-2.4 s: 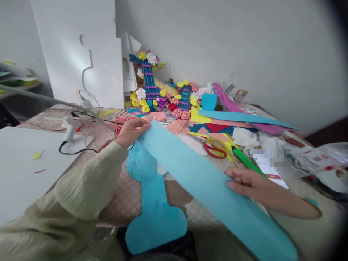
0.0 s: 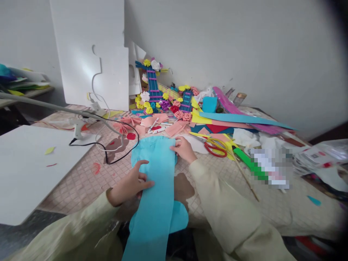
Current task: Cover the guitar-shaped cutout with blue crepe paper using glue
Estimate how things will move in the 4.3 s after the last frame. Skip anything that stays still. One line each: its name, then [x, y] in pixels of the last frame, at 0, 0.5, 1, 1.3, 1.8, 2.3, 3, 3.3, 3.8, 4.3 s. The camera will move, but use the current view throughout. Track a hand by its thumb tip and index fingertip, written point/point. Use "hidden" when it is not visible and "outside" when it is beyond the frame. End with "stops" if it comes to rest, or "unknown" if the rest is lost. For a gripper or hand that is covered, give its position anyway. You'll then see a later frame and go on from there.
long light-blue crepe paper strip: [156, 197] [153, 193] [152, 194] [151, 195] [158, 192] [157, 192] [157, 195] [157, 194] [157, 189] [156, 183]
left hand: [155, 181]/[150, 164] [149, 187]/[152, 176] [163, 171]/[164, 155] [163, 174]/[165, 156] [163, 178]/[166, 161] [163, 173]/[164, 157] [164, 175]/[165, 155] [164, 175]/[165, 156] [161, 175]/[164, 156] [161, 174]/[164, 156]
right hand: [170, 148]/[174, 141] [173, 149]/[175, 140] [173, 149]/[175, 141] [174, 150]/[176, 142] [173, 153]/[175, 146] [174, 149]/[175, 144] [166, 171]/[164, 151] [172, 166]/[172, 152] [245, 174]/[246, 175] [230, 155]/[228, 154]

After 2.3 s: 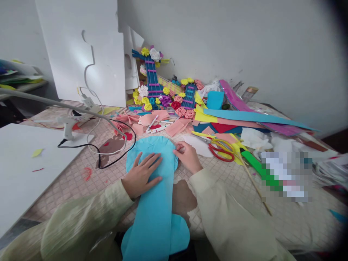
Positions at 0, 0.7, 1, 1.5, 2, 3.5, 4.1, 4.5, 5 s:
long light-blue crepe paper strip: [155, 202] [154, 205] [154, 205] [154, 198] [154, 191] hidden hidden hidden hidden
red and yellow scissors: [219, 148] [219, 148] [219, 148] [219, 148] [219, 148] [230, 194] [219, 189] [213, 187] [212, 186]
right hand: [175, 151]/[175, 146] [164, 177]/[163, 154] [171, 172]/[172, 156] [255, 183]/[255, 182] [238, 160]/[235, 157] [226, 203]/[231, 205] [214, 199]/[221, 200] [209, 196]/[216, 197] [209, 196]/[217, 197]

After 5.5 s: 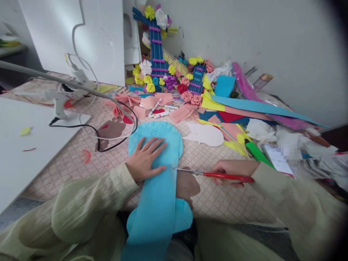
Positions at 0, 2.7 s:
long light-blue crepe paper strip: [158, 192] [243, 144]
red and yellow scissors: [216, 175] [302, 187]
left hand: [166, 169]/[167, 145] [203, 129]/[219, 128]
right hand: [215, 185]/[221, 185] [273, 160]/[273, 153]

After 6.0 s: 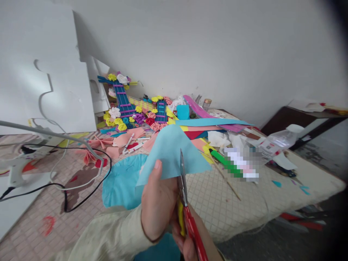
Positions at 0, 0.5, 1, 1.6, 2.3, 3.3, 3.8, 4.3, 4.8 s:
long light-blue crepe paper strip: [173, 152] [173, 153] [173, 152] [173, 153] [173, 152] [173, 155] [173, 156] [174, 158] [175, 160]
left hand: [160, 157]/[176, 144] [158, 159]/[180, 151] [160, 158]/[181, 149] [160, 157]/[178, 145] [151, 161]/[169, 142] [157, 160]/[178, 149] [156, 160]/[186, 150] [158, 164]/[182, 145] [158, 162]/[183, 146]

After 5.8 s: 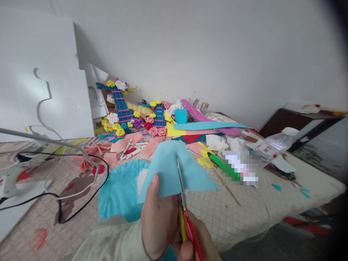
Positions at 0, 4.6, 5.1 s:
long light-blue crepe paper strip: [172, 168] [177, 181] [178, 181]
red and yellow scissors: [184, 211] [195, 212] [195, 212]
left hand: [158, 173]/[180, 152] [162, 187]/[177, 187] [162, 186]/[173, 183]
right hand: [185, 247]/[175, 235] [202, 252]/[177, 235] [199, 242]/[182, 237]

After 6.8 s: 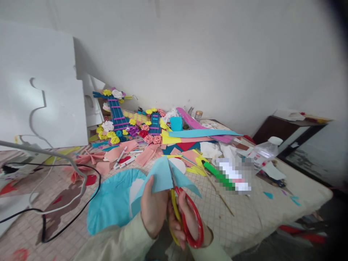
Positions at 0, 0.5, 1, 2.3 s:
long light-blue crepe paper strip: [164, 176] [168, 177] [177, 179] [190, 141]
red and yellow scissors: [181, 203] [200, 201] [222, 185] [208, 129]
left hand: [155, 174]/[167, 165] [154, 180]/[156, 170] [161, 171]/[161, 166] unknown
right hand: [183, 190]/[162, 209] [198, 191]/[187, 204] [199, 180]/[209, 187] [205, 126]/[207, 125]

